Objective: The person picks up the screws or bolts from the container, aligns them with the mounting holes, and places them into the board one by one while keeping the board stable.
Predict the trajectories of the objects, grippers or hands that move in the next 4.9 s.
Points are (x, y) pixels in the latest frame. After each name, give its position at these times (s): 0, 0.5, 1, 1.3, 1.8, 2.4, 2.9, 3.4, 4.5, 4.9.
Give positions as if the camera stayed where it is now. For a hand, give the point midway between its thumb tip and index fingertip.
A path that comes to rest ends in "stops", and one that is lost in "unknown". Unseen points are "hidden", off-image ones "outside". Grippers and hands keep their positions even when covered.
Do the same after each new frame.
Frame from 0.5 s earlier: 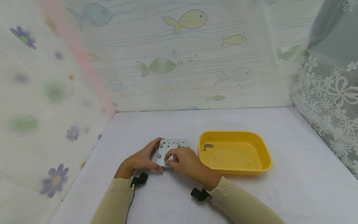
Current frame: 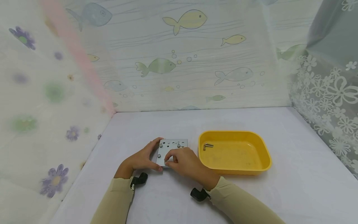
right hand: (164, 163) (164, 164) (164, 164) (164, 164) (165, 164) (165, 161) (173, 156) (183, 151) (204, 141) (205, 143)

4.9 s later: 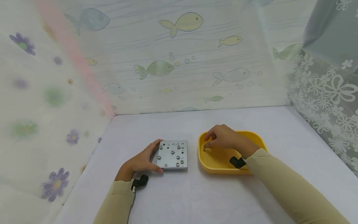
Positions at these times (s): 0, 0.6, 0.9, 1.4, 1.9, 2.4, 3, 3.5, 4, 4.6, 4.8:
small silver screw: (208, 146) (207, 146) (208, 147) (208, 147) (208, 147) (208, 147) (205, 143) (200, 138) (189, 133) (178, 135) (174, 139)
right hand: (204, 143) (205, 147) (206, 148) (207, 149) (207, 150) (207, 148) (205, 142) (199, 136) (189, 131) (177, 132) (174, 135)

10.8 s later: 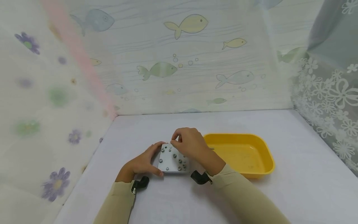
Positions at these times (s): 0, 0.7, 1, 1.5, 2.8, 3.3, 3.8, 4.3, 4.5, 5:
right hand: (171, 142) (181, 138) (189, 136) (197, 140) (207, 149) (205, 150) (206, 152) (209, 150) (210, 149) (213, 149)

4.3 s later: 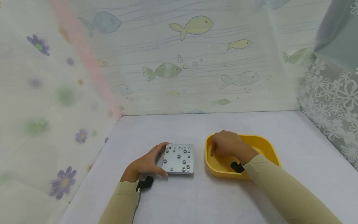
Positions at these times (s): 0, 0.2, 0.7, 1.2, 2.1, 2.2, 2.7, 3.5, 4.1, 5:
thin silver screw: hidden hidden hidden hidden hidden hidden (214, 148) (212, 148) (205, 147) (192, 153)
right hand: (213, 151) (214, 150) (217, 150) (222, 151) (216, 149) (215, 149) (213, 146) (211, 146) (204, 145) (191, 152)

